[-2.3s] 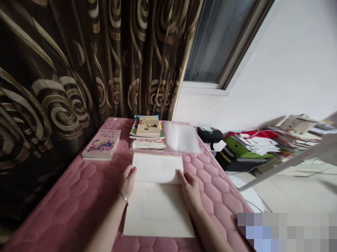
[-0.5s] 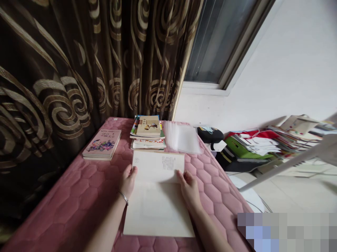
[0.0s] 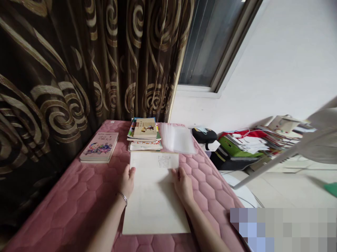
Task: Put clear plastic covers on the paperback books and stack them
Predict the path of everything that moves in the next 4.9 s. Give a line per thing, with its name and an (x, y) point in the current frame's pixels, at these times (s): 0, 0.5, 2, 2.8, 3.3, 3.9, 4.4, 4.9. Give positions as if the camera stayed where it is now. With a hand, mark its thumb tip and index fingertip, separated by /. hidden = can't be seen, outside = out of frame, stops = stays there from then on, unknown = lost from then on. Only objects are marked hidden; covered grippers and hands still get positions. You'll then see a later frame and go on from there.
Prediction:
left hand: (135, 167)/(136, 169) (134, 167)/(133, 170) (151, 168)/(151, 159) (146, 164)/(144, 156) (147, 168)/(145, 159) (144, 167)/(141, 159) (153, 166)/(153, 157) (145, 169)/(146, 161)
right hand: (173, 169)/(177, 177) (170, 166)/(171, 170) (144, 166)/(147, 158) (155, 165)/(161, 158) (151, 165)/(156, 158) (156, 165)/(163, 159) (157, 166)/(162, 159) (144, 166)/(145, 159)

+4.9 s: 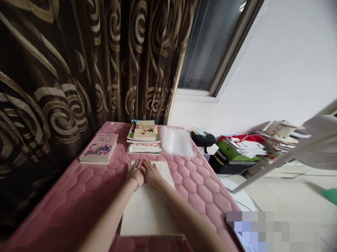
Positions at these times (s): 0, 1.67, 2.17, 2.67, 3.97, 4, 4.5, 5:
left hand: (144, 171)/(145, 163) (132, 181)/(133, 174) (133, 181)/(134, 175) (132, 180)/(133, 174) (132, 180)/(133, 174) (132, 180)/(133, 174) (132, 179)/(132, 174) (166, 181)/(162, 173)
right hand: (143, 167)/(144, 160) (132, 161)/(137, 161) (131, 163)/(137, 163) (131, 169)/(137, 168) (134, 163)/(137, 159) (134, 165)/(137, 159) (154, 179)/(152, 172) (164, 172)/(159, 174)

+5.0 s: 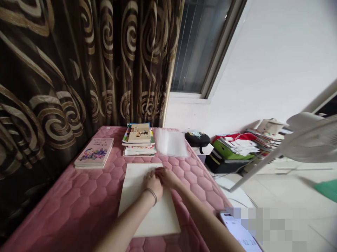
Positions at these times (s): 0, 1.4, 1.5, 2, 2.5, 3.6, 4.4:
left hand: (161, 182)/(157, 174) (167, 183)/(163, 177) (167, 183)/(163, 177) (167, 183)/(163, 177) (167, 183)/(163, 178) (135, 172)/(138, 165) (150, 171)/(150, 161)
right hand: (158, 173)/(154, 175) (163, 167)/(167, 167) (164, 171)/(168, 171) (162, 163)/(166, 164) (162, 164)/(166, 165) (144, 170)/(141, 163) (153, 169)/(158, 163)

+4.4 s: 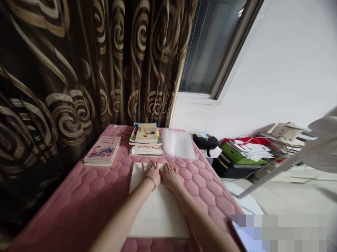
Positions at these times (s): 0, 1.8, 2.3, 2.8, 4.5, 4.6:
beige paperback book in a clear cover: (156, 196) (153, 194) (146, 191) (143, 194) (159, 191) (159, 192)
left hand: (157, 171)/(156, 161) (143, 168)/(143, 163) (123, 190)/(123, 191) unknown

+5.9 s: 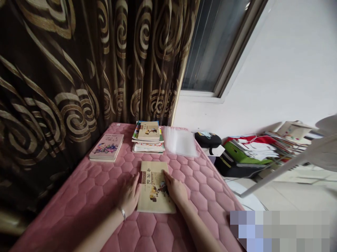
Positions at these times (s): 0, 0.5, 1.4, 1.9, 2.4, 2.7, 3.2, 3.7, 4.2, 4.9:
beige paperback book in a clear cover: (156, 185) (155, 177) (153, 176) (154, 176) (153, 177) (153, 177) (153, 176) (153, 176) (155, 166) (156, 177)
left hand: (139, 185)/(141, 173) (140, 181)/(140, 170) (146, 184)/(149, 172) (147, 185)/(149, 174) (152, 163)/(151, 155) (144, 166)/(142, 158) (143, 168)/(142, 160) (142, 168)/(141, 160) (121, 169)/(124, 164) (143, 190)/(149, 187)
right hand: (168, 176)/(164, 171) (163, 168)/(161, 164) (152, 189)/(154, 176) (149, 165)/(151, 158) (157, 162)/(158, 156) (158, 163)/(159, 157) unknown

